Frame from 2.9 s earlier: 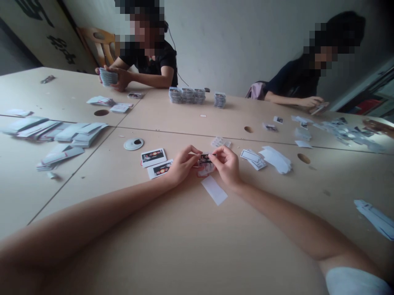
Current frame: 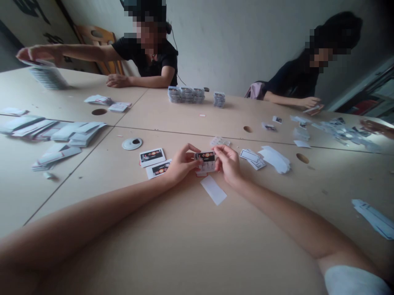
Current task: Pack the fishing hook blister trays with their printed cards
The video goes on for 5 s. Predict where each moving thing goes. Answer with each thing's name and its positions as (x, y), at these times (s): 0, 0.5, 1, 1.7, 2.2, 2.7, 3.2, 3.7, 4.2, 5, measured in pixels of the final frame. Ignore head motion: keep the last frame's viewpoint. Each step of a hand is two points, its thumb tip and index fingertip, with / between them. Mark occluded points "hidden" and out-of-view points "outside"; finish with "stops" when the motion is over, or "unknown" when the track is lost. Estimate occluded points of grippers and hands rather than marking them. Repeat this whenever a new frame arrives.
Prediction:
clear blister tray with printed card: (206, 161) (203, 161) (203, 159) (170, 138) stops
black printed card with white backing: (160, 169) (160, 169) (160, 169) (160, 169) (160, 169) (160, 169) (164, 165) (163, 166) (163, 165) (167, 159)
left hand: (205, 161)/(198, 154) (203, 160)/(198, 154) (199, 159)/(198, 153) (168, 133)/(169, 129) (168, 161)/(164, 153) (168, 171)/(170, 157) (167, 168)/(170, 158) (166, 170)/(167, 159) (164, 170)/(171, 159) (171, 156)/(163, 157)
right hand: (214, 147)/(214, 151) (206, 156)/(206, 152) (213, 157)/(207, 151) (209, 152)/(208, 153) (206, 157)/(206, 158) stops

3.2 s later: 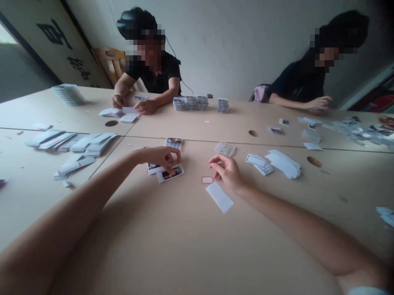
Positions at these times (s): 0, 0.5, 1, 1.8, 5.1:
black printed card with white backing: (171, 173) (170, 174) (170, 173) (173, 167) (196, 192)
left hand: (174, 174)/(176, 165) (173, 176)/(174, 165) (171, 176)/(178, 165) (177, 163)/(170, 164) unknown
right hand: (211, 164)/(210, 164) (211, 164)/(210, 165) (211, 164)/(210, 165) (210, 165)/(209, 165) (201, 170)/(205, 173)

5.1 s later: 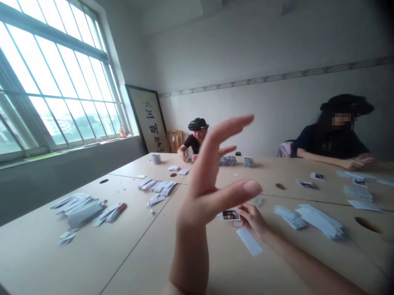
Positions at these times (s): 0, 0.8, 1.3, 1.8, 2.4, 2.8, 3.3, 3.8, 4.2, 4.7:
black printed card with white backing: (231, 216) (241, 193) (256, 193) (259, 189) (254, 188) (247, 176) (249, 174) (254, 179) (252, 171) (243, 168)
left hand: (270, 180)/(259, 125) (260, 213)/(251, 199) (264, 203)/(261, 196) (270, 196)/(271, 198) (254, 189)/(259, 197) (244, 187)/(242, 194) (245, 188)/(241, 194) (245, 187)/(241, 196) (252, 180)/(248, 188) (249, 180)/(244, 159)
right hand: (235, 209)/(238, 214) (251, 182)/(263, 196) (263, 186)/(270, 198) (255, 181)/(259, 185) (250, 184)/(253, 190) (256, 183)/(257, 190) (262, 181)/(266, 189) (266, 182)/(273, 192) (255, 188)/(266, 162) (250, 184)/(249, 184)

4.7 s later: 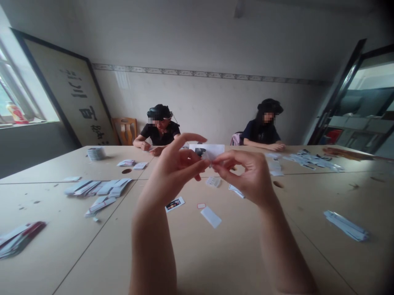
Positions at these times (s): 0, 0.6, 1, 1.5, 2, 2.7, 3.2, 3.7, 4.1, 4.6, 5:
black printed card with white backing: (207, 153) (203, 169) (204, 172) (207, 174) (214, 179) (218, 183) (219, 188) (220, 188) (221, 185) (223, 179) (226, 175)
left hand: (212, 163)/(207, 145) (215, 157)/(205, 164) (215, 155)/(200, 170) (219, 158)/(205, 168) (221, 167)/(214, 167) (225, 170)/(216, 174) (228, 179)/(217, 178) (226, 181)/(218, 178) (227, 182)/(220, 179) (228, 187)/(223, 185) (229, 191)/(222, 188)
right hand: (213, 167)/(212, 168) (215, 164)/(214, 160) (214, 166)/(214, 163) (218, 162)/(221, 161) (227, 166)/(228, 150) (232, 168)/(237, 152) (233, 172)/(240, 154) (233, 171)/(241, 154) (233, 169)/(242, 154) (236, 166)/(244, 152) (238, 162)/(246, 150)

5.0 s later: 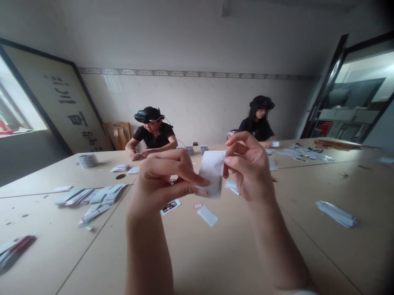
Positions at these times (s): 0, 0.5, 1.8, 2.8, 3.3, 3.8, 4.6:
black printed card with white backing: (211, 175) (213, 173) (214, 163) (209, 183) (212, 179) (214, 177) (209, 159)
left hand: (213, 190)/(207, 188) (210, 196)/(206, 190) (210, 190)/(207, 180) (196, 164)/(187, 177) (195, 161)/(191, 173) (199, 164)/(195, 175) (213, 173)/(209, 174)
right hand: (224, 160)/(231, 148) (227, 157)/(233, 145) (231, 148)/(238, 140) (204, 166)/(205, 157) (211, 162)/(210, 159) (208, 163)/(205, 159) (212, 154)/(208, 149)

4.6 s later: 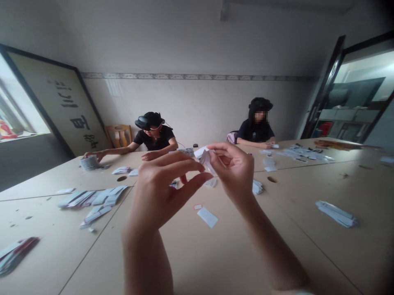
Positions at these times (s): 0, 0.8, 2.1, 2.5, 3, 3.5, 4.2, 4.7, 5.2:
black printed card with white backing: (206, 161) (205, 165) (208, 163) (205, 158) (201, 155) (197, 159) (197, 156) (197, 170) (200, 170)
left hand: (209, 174)/(206, 175) (201, 171)/(199, 175) (208, 182)/(213, 186) (203, 186)/(213, 187) (209, 181)/(214, 182) (206, 179)/(212, 181) (216, 182)/(228, 180) (192, 159)/(188, 165) (193, 160)/(191, 164)
right hand: (209, 155)/(206, 150) (207, 158)/(204, 157) (208, 157)/(209, 152) (203, 159)/(204, 154) (201, 161)/(201, 164) (203, 164)/(199, 169) (200, 163)/(198, 166) (199, 166)/(198, 170) (199, 167)/(196, 165)

